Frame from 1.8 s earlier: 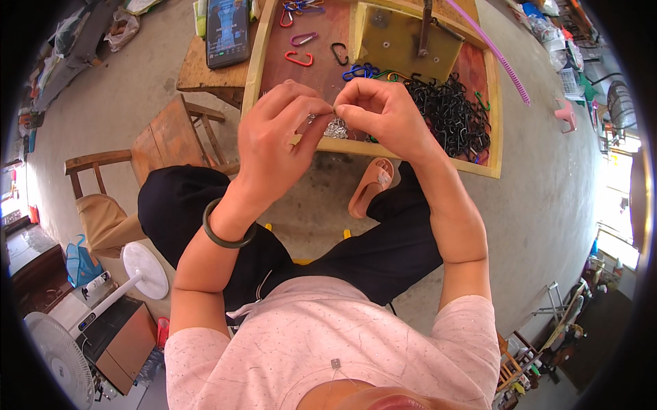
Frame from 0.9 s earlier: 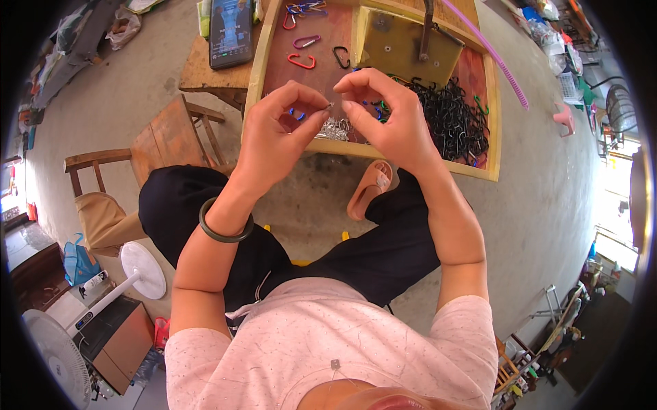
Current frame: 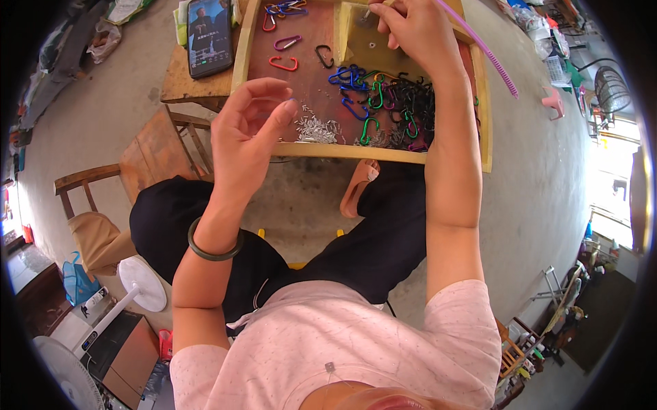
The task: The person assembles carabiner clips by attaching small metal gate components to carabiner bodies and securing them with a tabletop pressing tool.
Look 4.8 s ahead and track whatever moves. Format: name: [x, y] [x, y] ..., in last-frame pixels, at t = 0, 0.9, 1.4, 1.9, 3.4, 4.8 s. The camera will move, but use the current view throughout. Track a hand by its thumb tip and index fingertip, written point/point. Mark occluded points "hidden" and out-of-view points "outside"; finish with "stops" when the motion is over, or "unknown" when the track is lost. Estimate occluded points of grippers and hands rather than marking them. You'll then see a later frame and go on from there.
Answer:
blue carabiner body: [285, 117] [285, 117] [289, 95] [296, 64] [279, 83] [294, 85]
left hand: [293, 105]/[285, 87] [251, 105]/[250, 93] [243, 104]/[244, 93] [268, 100]/[274, 95] [266, 93]/[267, 97] [287, 89]/[291, 93]
right hand: [379, 5]/[377, 5] [312, 41]/[311, 28] [293, 119]/[295, 117] [321, 56]/[304, 60] [304, 82]/[291, 72] [309, 104]/[293, 58]

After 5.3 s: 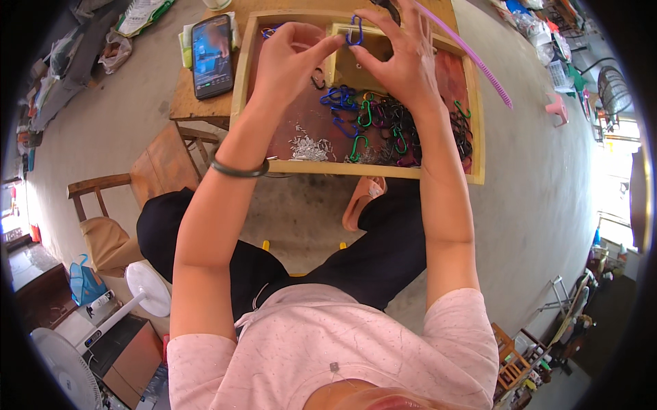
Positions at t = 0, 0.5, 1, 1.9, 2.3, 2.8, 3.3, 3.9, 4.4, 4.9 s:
blue carabiner body: [355, 30] [355, 29] [354, 32] [354, 46] hidden hidden hidden hidden hidden hidden
left hand: [336, 38]/[319, 36] [350, 39]/[332, 36] [349, 40]/[333, 38] [359, 39]/[334, 15] [339, 43]/[316, 8] [343, 45]/[314, 10] [339, 44]/[315, 11] [337, 39]/[312, 12] [341, 41]/[314, 10] [341, 38]/[313, 4]
right hand: [358, 45]/[362, 10] [358, 46]/[361, 9] [359, 47]/[364, 11] [365, 32]/[356, 5] [363, 36]/[354, 6] [364, 39]/[355, 4] [363, 39]/[354, 5] [352, 88]/[350, 70] [312, 125]/[311, 121] [311, 127]/[310, 124]

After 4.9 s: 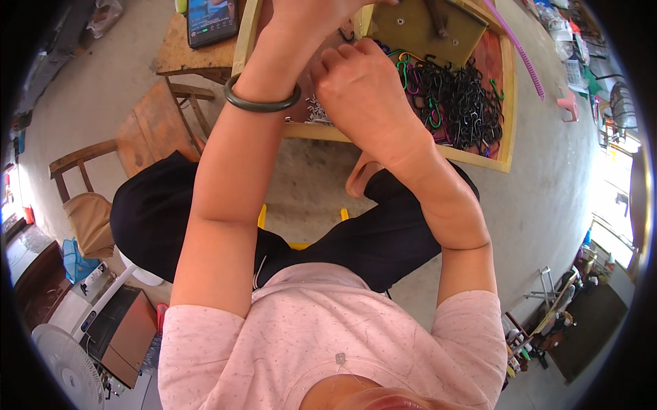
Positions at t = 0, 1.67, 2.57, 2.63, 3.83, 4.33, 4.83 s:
right hand: [332, 85]/[332, 81] outside outside outside [327, 94]/[327, 88] [345, 79]/[345, 78] [329, 93]/[327, 86]

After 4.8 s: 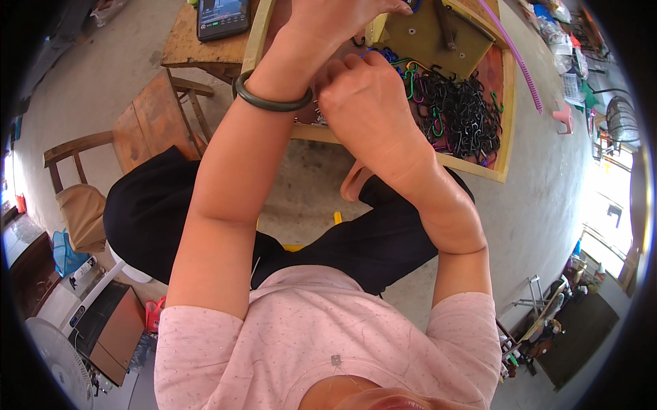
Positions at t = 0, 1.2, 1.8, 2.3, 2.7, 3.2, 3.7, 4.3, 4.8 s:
blue carabiner body: [416, 5] hidden [415, 9] [418, 7] [415, 2] outside [415, 3] outside outside
left hand: outside [396, 1]/outside outside [401, 3]/outside [400, 1]/outside [396, 3]/outside [403, 5]/outside [202, 26]/outside [138, 34]/outside
right hand: [336, 97]/[335, 90] outside outside outside outside outside [437, 8]/outside [438, 7]/outside [410, 7]/outside

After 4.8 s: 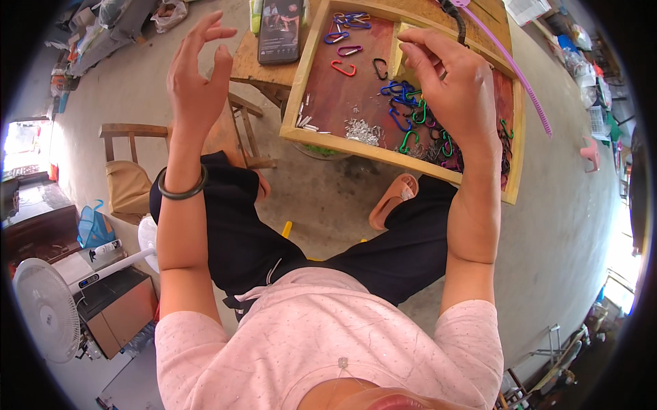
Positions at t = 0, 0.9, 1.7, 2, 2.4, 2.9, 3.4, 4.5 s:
silver carabiner gate: hidden hidden hidden [325, 117] [356, 94] hidden hidden hidden
left hand: [218, 48]/[220, 13] [299, 89]/[302, 84] [311, 97]/[307, 93] [312, 98]/[313, 94] [329, 106]/[329, 96] [348, 105]/[350, 93] [346, 108]/[348, 101] [357, 118]/[358, 112]
right hand: [404, 46]/[405, 37] [333, 122]/[334, 118] [335, 118]/[336, 113] [337, 113]/[339, 105] [363, 89]/[355, 86] [394, 92]/[395, 87] [436, 136]/[437, 134] [417, 137]/[420, 134]

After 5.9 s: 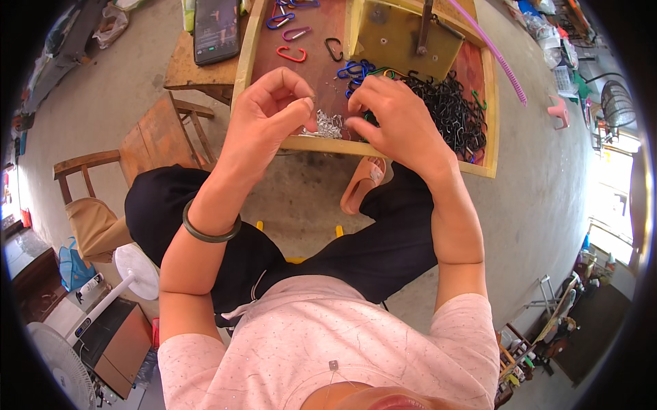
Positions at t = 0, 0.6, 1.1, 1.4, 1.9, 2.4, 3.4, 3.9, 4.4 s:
right hand: [350, 119]/[360, 108] [358, 108]/[360, 105] [363, 114]/[363, 114] [354, 114]/[356, 112] [355, 105]/[356, 101] [362, 106]/[363, 105] [357, 111]/[359, 109] [354, 102]/[358, 97] [348, 105]/[346, 107]

